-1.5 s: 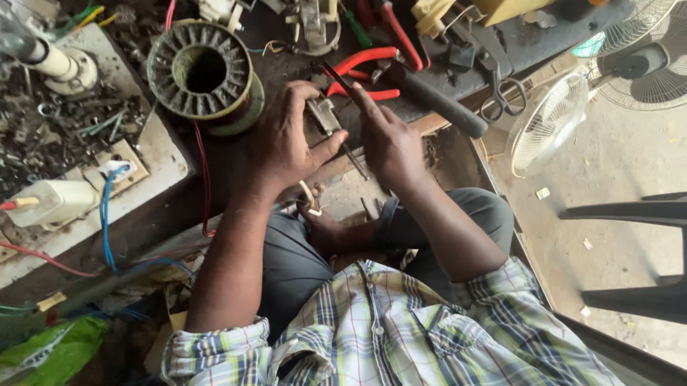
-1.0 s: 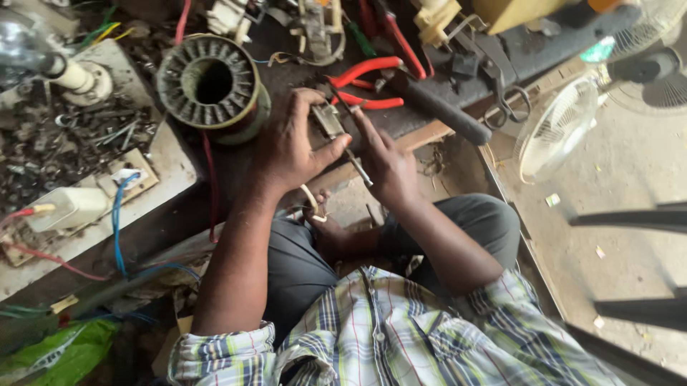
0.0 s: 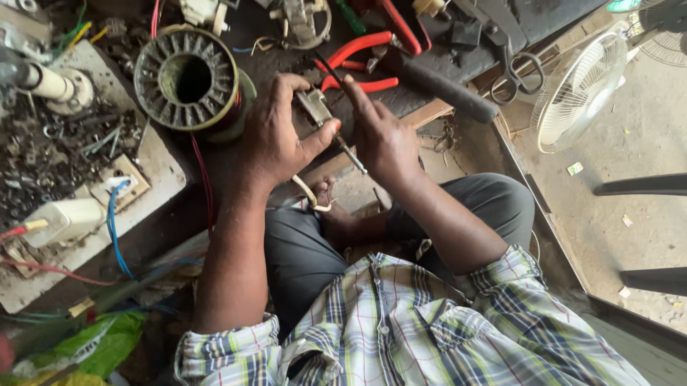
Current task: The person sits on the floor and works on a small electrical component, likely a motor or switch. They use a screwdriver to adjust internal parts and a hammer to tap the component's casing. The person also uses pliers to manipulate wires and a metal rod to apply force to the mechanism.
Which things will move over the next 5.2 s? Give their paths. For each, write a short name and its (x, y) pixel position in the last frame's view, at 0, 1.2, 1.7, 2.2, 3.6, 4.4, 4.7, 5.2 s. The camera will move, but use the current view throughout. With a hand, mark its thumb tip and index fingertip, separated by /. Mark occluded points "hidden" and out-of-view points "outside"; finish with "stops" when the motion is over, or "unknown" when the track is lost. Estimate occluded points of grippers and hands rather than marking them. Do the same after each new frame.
small electric motor with shaft: (315, 109) (312, 124) (314, 124) (313, 124) (321, 117) stops
flat metal file: (336, 77) (391, 154) (387, 163) (384, 165) (339, 91) (337, 91) (328, 80) (349, 102)
left hand: (337, 122)/(305, 82) (299, 174)/(262, 133) (299, 161)/(272, 132) (297, 161)/(270, 130) (344, 139)/(315, 91) (346, 138)/(316, 91) (344, 138)/(314, 90) (346, 139)/(308, 92)
right hand: (357, 127)/(353, 80) (404, 177)/(403, 157) (398, 183)/(397, 161) (396, 185)/(395, 164) (365, 125)/(355, 90) (363, 127)/(350, 88) (361, 127)/(344, 87) (366, 129)/(351, 95)

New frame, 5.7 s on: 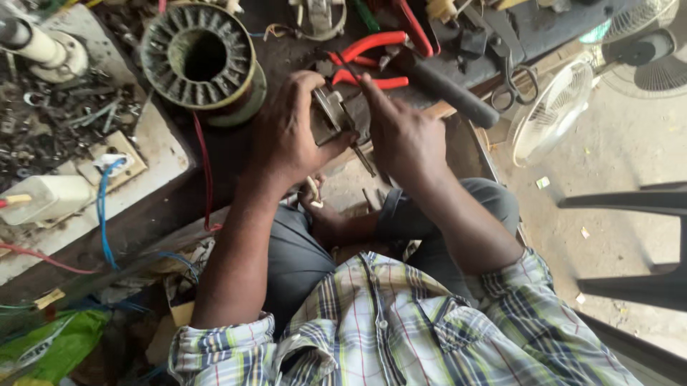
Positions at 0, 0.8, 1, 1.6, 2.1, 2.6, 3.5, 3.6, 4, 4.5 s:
small electric motor with shaft: (328, 112) (328, 105) (330, 108) (327, 105) (331, 110) (332, 109) (344, 118) stops
flat metal file: (352, 73) (347, 81) (361, 97) (352, 76) (392, 159) (379, 164) (366, 116) (363, 113) (365, 106) (361, 78)
left hand: (356, 132)/(321, 77) (347, 121)/(320, 75) (339, 113)/(320, 77) (334, 107)/(318, 73) (337, 114)/(317, 77) (354, 135)/(323, 75) (366, 135)/(340, 91) (365, 134)/(339, 92) (360, 134)/(338, 93) (360, 131)/(340, 90)
right hand: (377, 119)/(365, 79) (368, 126)/(365, 87) (374, 131)/(371, 94) (368, 119)/(368, 82) (398, 182)/(406, 158) (389, 190)/(396, 167) (379, 146)/(385, 114) (378, 143)/(384, 112) (381, 140)/(384, 108) (376, 127)/(384, 92)

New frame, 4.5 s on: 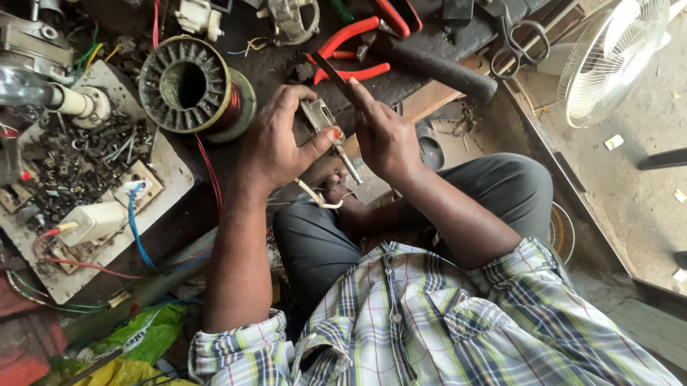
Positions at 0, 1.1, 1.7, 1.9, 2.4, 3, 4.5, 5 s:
flat metal file: (334, 76) hidden (379, 161) (376, 162) (383, 147) (422, 130) (347, 105) (345, 96)
left hand: (336, 130)/(312, 93) (332, 130)/(304, 97) (341, 118)/(298, 97) (341, 118)/(298, 98) (341, 117)/(299, 97) (338, 120)/(296, 98) (321, 105)/(300, 83) (318, 108)/(299, 86)
right hand: (361, 122)/(357, 86) (395, 180)/(406, 160) (378, 156)/(381, 143) (378, 155)/(382, 145) (374, 149)/(384, 149) (420, 157)/(428, 145) (368, 137)/(354, 95) (367, 137)/(353, 95)

